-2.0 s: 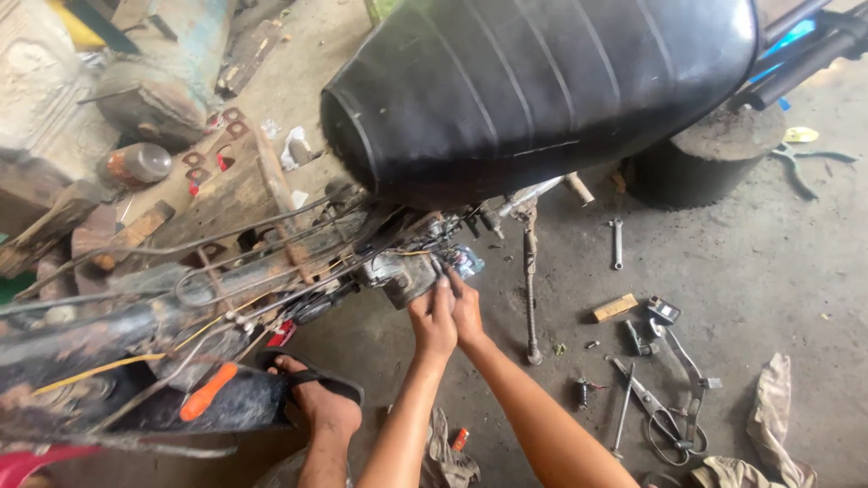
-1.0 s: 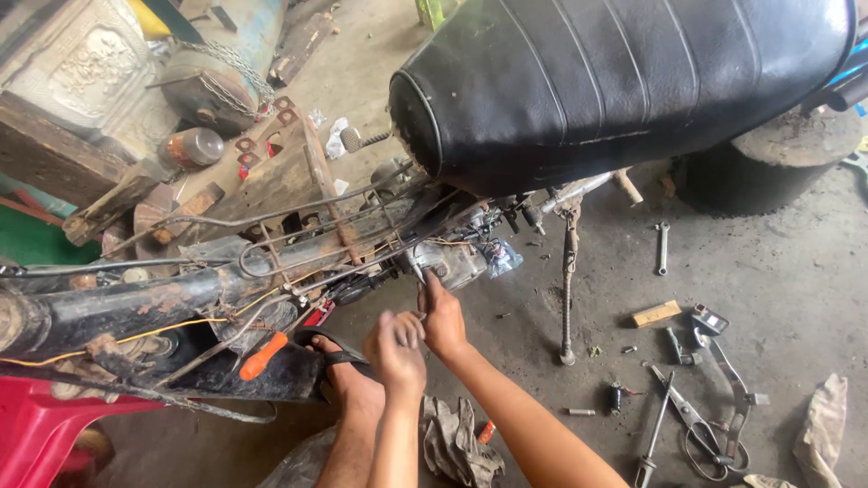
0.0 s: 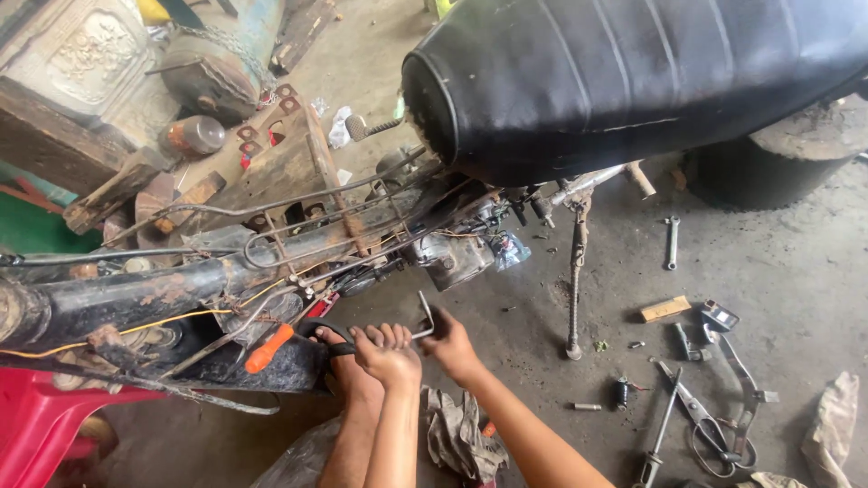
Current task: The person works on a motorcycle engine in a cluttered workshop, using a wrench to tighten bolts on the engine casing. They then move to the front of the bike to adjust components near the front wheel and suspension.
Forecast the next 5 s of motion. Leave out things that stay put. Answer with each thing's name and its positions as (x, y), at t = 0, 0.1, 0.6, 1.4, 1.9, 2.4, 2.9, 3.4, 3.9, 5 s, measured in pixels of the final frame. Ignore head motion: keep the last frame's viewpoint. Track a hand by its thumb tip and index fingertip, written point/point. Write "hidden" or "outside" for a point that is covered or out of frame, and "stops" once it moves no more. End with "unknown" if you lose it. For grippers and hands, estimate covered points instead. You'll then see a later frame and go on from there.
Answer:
L-shaped socket wrench: (429, 323) (431, 316) (431, 287) (428, 283) (430, 285) (514, 379) stops
wire bundle with bluish plastic wrap: (510, 249) (510, 249) (510, 249) (510, 249) (510, 249) (510, 249) (511, 258) (533, 240) (525, 262) (506, 267)
left hand: (351, 325)/(376, 347) (349, 324)/(374, 343) (371, 318)/(391, 329) (393, 303)/(403, 333) (403, 308)/(416, 323) (460, 342)/(456, 336) (440, 300)/(434, 295) (430, 242)/(416, 235) (438, 237)/(428, 239) (434, 256)/(424, 260)
right hand: (425, 335)/(428, 300) (428, 324)/(419, 309) (433, 287)/(423, 289) (437, 283)/(425, 290) (435, 283)/(421, 289) (509, 321)/(514, 314) (515, 248)/(508, 244) (538, 215)/(539, 210) (525, 226)/(527, 227) (495, 254)/(492, 230)

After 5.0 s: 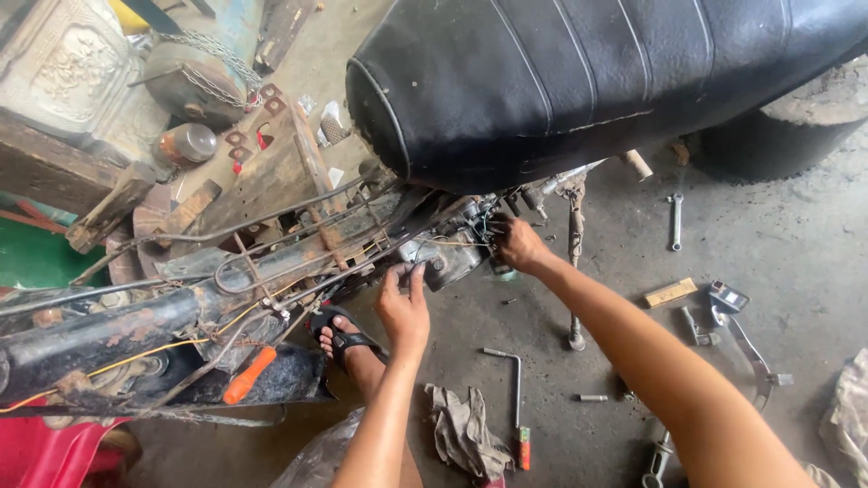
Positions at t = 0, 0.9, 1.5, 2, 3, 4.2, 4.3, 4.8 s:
wire bundle with bluish plastic wrap: (502, 263) (514, 271) (493, 236) (487, 288) (482, 303) stops
left hand: (419, 266)/(410, 269) (424, 270)/(418, 273) (437, 274)/(433, 271) (431, 269)/(428, 261) (439, 277)/(443, 267) (450, 276)/(438, 263) (448, 286)/(446, 268) (448, 279)/(451, 281)
right hand: (489, 251)/(484, 226) (493, 239)/(482, 240) (529, 273)/(524, 237) (481, 284)/(474, 273) (459, 272)/(453, 269) (469, 276)/(459, 269) stops

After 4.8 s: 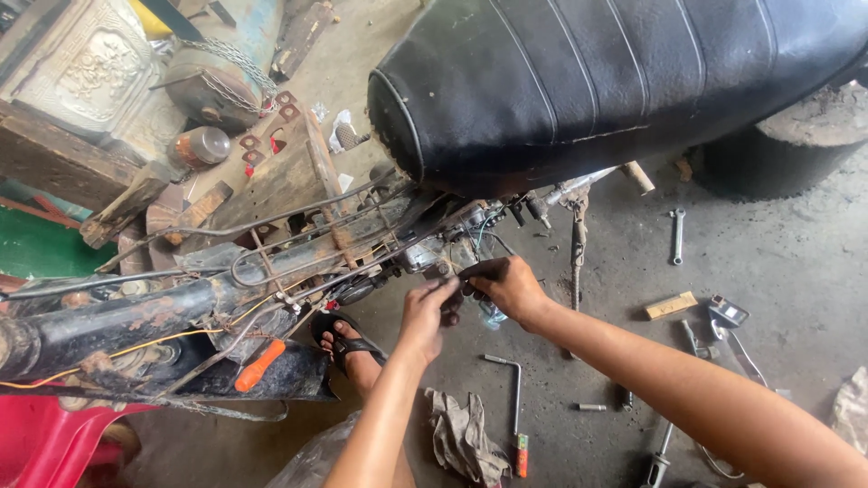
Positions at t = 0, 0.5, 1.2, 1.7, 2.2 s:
wire bundle with bluish plastic wrap: (490, 306) (486, 307) (483, 299) (484, 291) (489, 288)
right hand: (474, 281)/(464, 276) (474, 284)/(463, 275) (481, 285)/(473, 273) (542, 291)/(547, 267) (508, 301)/(501, 289)

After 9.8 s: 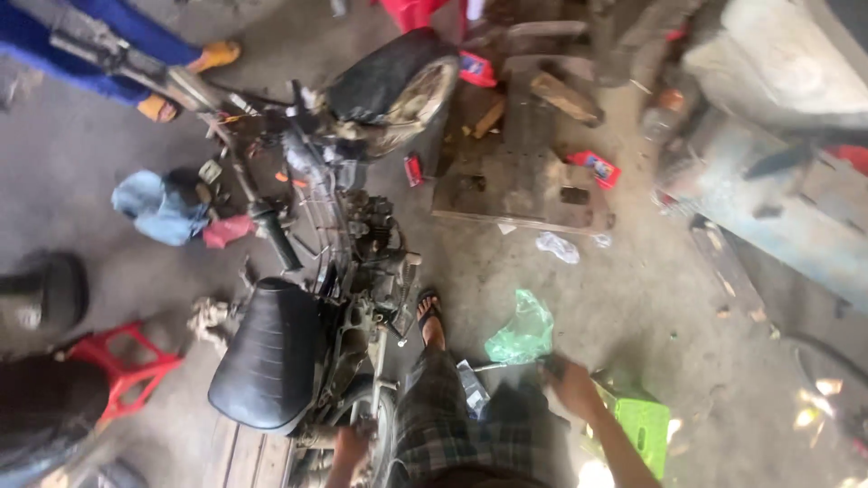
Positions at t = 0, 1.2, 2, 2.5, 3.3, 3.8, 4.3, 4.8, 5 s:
black filter in clear plastic bag: (472, 386) (472, 386) (472, 386) (472, 386) (478, 436) (492, 431) stops
dark blue cloth: (464, 421) (464, 421) (464, 421) (464, 421) (489, 445) (500, 443) (482, 412) stops
slim steel spanner: hidden hidden hidden hidden hidden (481, 411) (477, 391) (473, 364) (445, 317)
right hand: (542, 366)/(541, 358) (547, 243)/(548, 244) (387, 272)/(379, 267) (440, 383)/(429, 383) (478, 353)/(466, 351) (479, 354)/(466, 352) (474, 350)/(464, 348) (310, 363)/(287, 354) (394, 301)/(388, 288)

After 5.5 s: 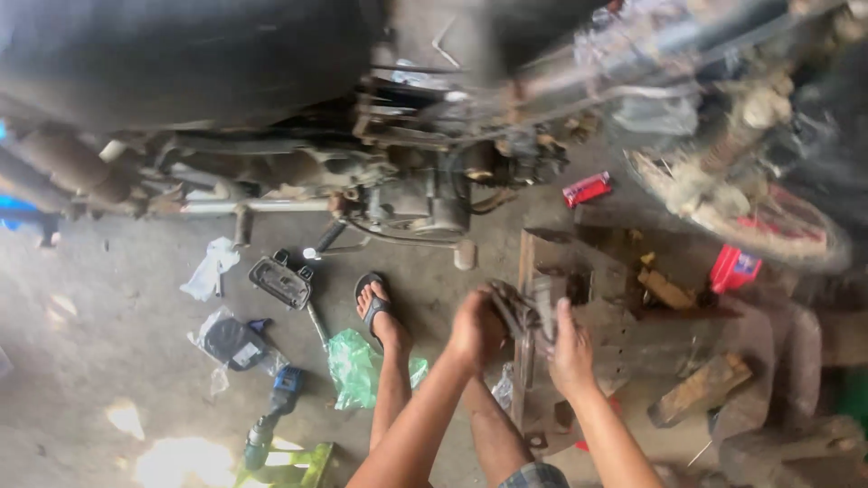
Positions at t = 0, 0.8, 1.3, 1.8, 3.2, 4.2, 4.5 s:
steel deep socket: (507, 312) (572, 298) (564, 212) (552, 193) stops
slim steel spanner: (430, 315) (522, 310) (506, 290) (516, 263) (528, 202) (532, 207) (515, 194)
left hand: (491, 294)/(506, 302) (536, 318)/(526, 306) (491, 305)/(487, 304) (499, 277)/(493, 277) (511, 205)/(505, 204) (526, 211)/(526, 206) (525, 213)/(522, 214)
right hand: (559, 303)/(552, 314) (546, 315)/(550, 302) (553, 215)/(550, 212) (541, 200)/(538, 196) (537, 194)/(525, 210) (545, 190)/(531, 199) (543, 191)/(531, 203)

